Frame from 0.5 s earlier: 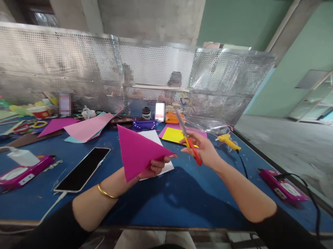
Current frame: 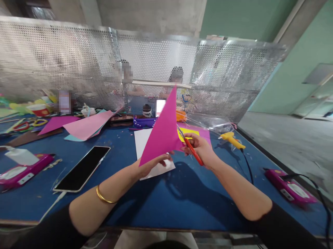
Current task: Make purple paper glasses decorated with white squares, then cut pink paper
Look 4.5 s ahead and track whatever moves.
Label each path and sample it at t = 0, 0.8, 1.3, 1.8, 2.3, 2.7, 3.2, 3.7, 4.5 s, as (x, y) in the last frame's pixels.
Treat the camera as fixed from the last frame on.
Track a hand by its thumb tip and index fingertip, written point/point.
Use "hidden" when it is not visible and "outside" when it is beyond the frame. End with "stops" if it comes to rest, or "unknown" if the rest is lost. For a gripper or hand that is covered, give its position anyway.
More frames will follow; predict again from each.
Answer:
magenta paper triangle: (163, 133) (148, 130) (144, 129) (158, 134) (175, 150) (187, 151) (188, 154) (192, 157) (196, 151)
red and yellow handled scissors: (189, 145) (186, 146) (196, 142) (199, 146) (202, 160) (202, 160) (202, 160) hidden hidden
left hand: (171, 155)/(170, 154) (169, 144)/(167, 142) (163, 141)/(161, 139) (169, 152)/(168, 151) (179, 174)/(178, 171) (167, 143)/(166, 146) (168, 149)/(169, 148) (166, 150)/(171, 146) (174, 151)/(176, 147)
right hand: (180, 150)/(182, 138) (179, 153)/(180, 143) (189, 144)/(191, 139) (198, 148)/(200, 147) (187, 144)/(184, 148) (191, 145)/(192, 147) (189, 150)/(188, 149) (192, 147)/(189, 143) (192, 144)/(195, 148)

